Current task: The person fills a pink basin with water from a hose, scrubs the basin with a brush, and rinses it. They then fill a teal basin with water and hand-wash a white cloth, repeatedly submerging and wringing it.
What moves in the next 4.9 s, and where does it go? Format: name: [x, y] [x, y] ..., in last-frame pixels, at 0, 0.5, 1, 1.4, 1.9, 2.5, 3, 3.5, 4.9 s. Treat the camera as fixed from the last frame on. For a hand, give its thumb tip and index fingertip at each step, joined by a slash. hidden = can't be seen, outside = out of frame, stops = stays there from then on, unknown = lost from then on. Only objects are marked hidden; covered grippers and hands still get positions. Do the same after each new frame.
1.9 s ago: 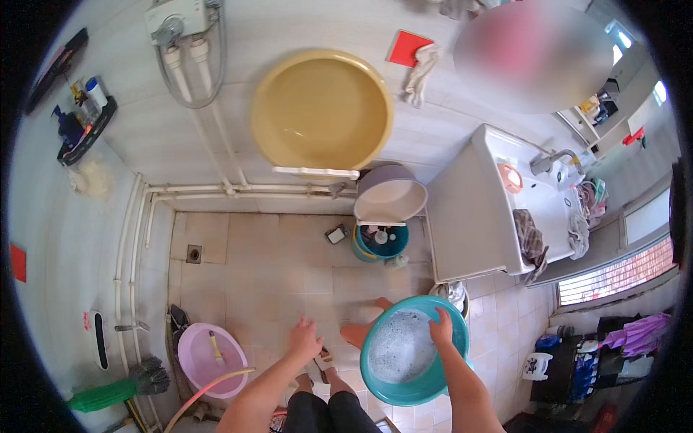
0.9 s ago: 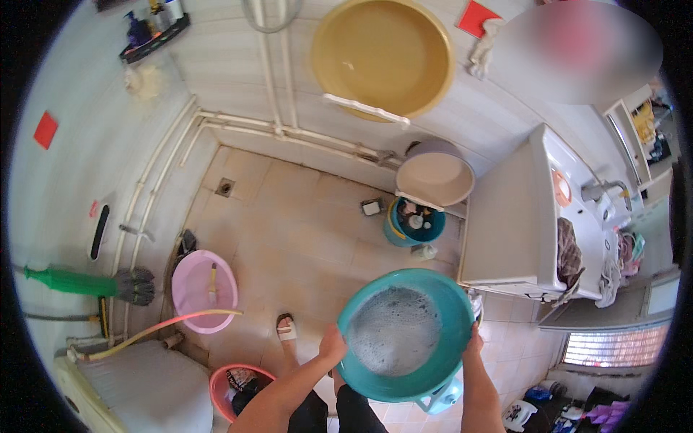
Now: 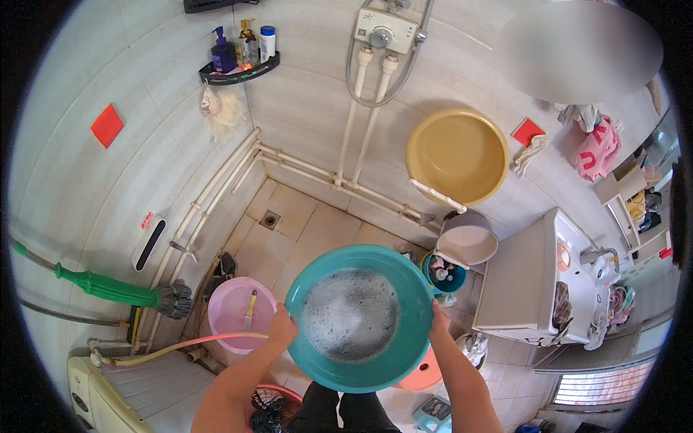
teal plastic basin: [358, 318] [350, 311] [349, 308] [330, 284] [307, 260] [294, 219] [285, 207] [272, 191] [340, 290]
left hand: [293, 319]/[283, 310] [286, 321]/[276, 315] [299, 325]/[290, 323] [287, 307]/[280, 307] [273, 275]/[274, 282] [257, 300]/[254, 298] [249, 303]/[245, 301] [251, 315]/[248, 313] [259, 427]/[256, 425]
right hand: [435, 301]/[432, 306] [417, 284]/[417, 288] [396, 286]/[399, 274] [373, 262]/[372, 255] [327, 229]/[330, 229] [300, 204]/[306, 200] [300, 200]/[299, 192] [296, 191]/[291, 190] [374, 278]/[381, 267]

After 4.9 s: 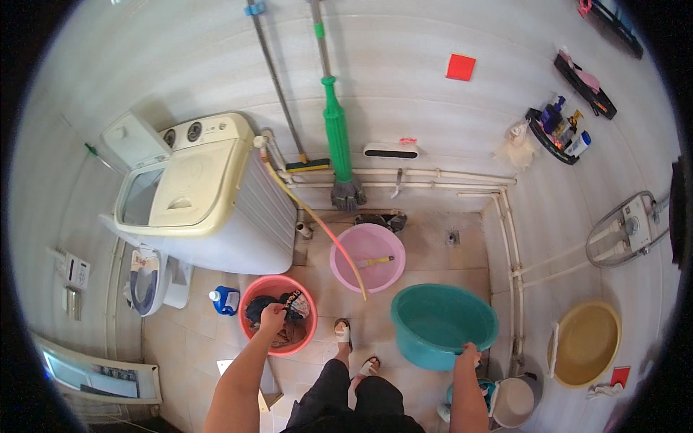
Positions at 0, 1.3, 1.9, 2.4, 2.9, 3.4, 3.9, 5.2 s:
teal plastic basin: [443, 326] [411, 357] [419, 339] [412, 334] [408, 332] [412, 338] [410, 358] [428, 311]
left hand: [285, 311]/[284, 308] [268, 301]/[268, 296] [288, 291]/[277, 252] [288, 297]/[276, 257] [268, 302]/[256, 263] [279, 305]/[273, 272] [308, 298]/[316, 276] [369, 274]/[370, 259]
right hand: [467, 346]/[475, 347] [429, 381]/[431, 383] [435, 369]/[436, 370] [433, 366]/[436, 364] [428, 363]/[430, 364] [428, 374]/[431, 375] [421, 384]/[423, 387] [451, 322]/[461, 321]

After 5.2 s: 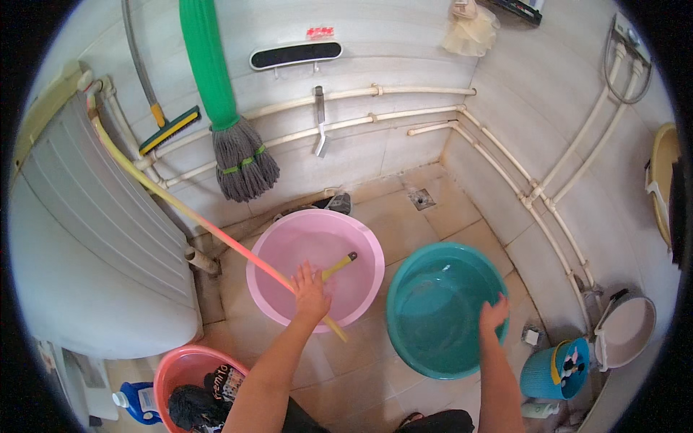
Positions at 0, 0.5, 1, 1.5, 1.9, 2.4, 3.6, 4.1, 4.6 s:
pink plastic basin: [315, 270] [315, 270] [314, 271] [311, 289] [313, 289] stops
yellow scrub brush: [337, 266] [337, 266] [337, 266] [337, 266] [337, 266] [337, 266] [315, 305] [260, 310] [249, 295]
yellow and pink hose: [214, 231] [214, 231] [199, 227] [226, 210] [222, 210] [188, 221] [187, 225] [188, 224] [194, 228]
left hand: [328, 295]/[319, 269] [253, 280]/[240, 262] [264, 294]/[250, 289] [276, 332]/[267, 331] [268, 308]/[250, 291] [267, 298]/[254, 295] [250, 302]/[249, 301] [237, 304]/[254, 300] [240, 313]/[259, 302]
right hand: [489, 304]/[501, 296] [352, 289]/[351, 278] [333, 304]/[330, 295] [364, 259]/[359, 248] [359, 265]/[355, 255] [284, 322]/[282, 314] [318, 312]/[313, 300] [291, 324]/[275, 314] [279, 300]/[260, 296]

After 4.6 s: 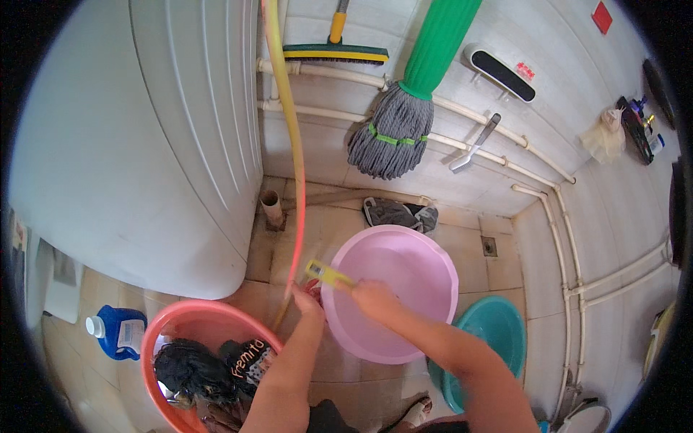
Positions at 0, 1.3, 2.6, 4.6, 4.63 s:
yellow scrub brush: [337, 279] [417, 250] [387, 259] [407, 343] [410, 340]
yellow and pink hose: [299, 173] [283, 157] [280, 156] [285, 170] [280, 172]
left hand: [292, 282]/[318, 279] [317, 276]/[313, 275] stops
right hand: [359, 294]/[338, 280] [409, 261]/[407, 263] [371, 246]/[373, 255] [400, 350]/[407, 349] [402, 348]/[407, 347]

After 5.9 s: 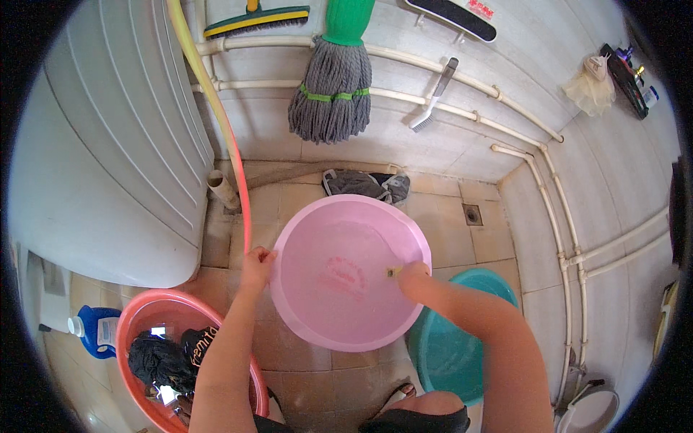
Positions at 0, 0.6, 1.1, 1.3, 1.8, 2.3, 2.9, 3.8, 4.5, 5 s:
yellow scrub brush: [403, 272] [401, 269] [400, 291] [382, 326] [382, 226] [422, 236] [396, 212] [371, 207] [394, 260] [425, 261]
right hand: [408, 286]/[408, 283] [416, 281]/[415, 278] [402, 296]/[404, 294] [394, 329]/[395, 332] [390, 233]/[389, 230] [423, 260]/[421, 245] [397, 222]/[394, 218] [368, 221]/[367, 224] [406, 276]/[410, 274] [438, 280]/[431, 266]

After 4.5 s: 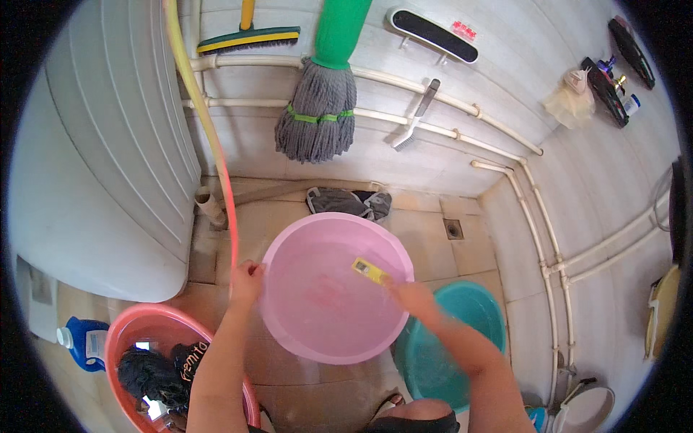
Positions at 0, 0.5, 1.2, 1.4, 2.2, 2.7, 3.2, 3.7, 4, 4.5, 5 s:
yellow scrub brush: [378, 275] [408, 274] [412, 278] [409, 297] [258, 305] [341, 334] [402, 343] [287, 334] [279, 248] [376, 283] [296, 288]
left hand: [261, 268]/[258, 271] [262, 267]/[258, 271] [263, 264]/[259, 269] [262, 264]/[258, 269] [221, 261]/[224, 263] [257, 266]/[259, 268] [247, 269]/[249, 271] [232, 260]/[236, 261] [227, 262]/[233, 263] [267, 275]/[263, 269] [268, 274]/[264, 267]
right hand: [390, 290]/[395, 288] [421, 293]/[415, 279] [421, 301]/[418, 284] [423, 321]/[418, 306] [283, 320]/[285, 315] [364, 352]/[352, 340] [427, 360]/[412, 347] [322, 345]/[302, 336] [298, 263]/[301, 262] [380, 287]/[379, 277] [292, 291]/[292, 300]

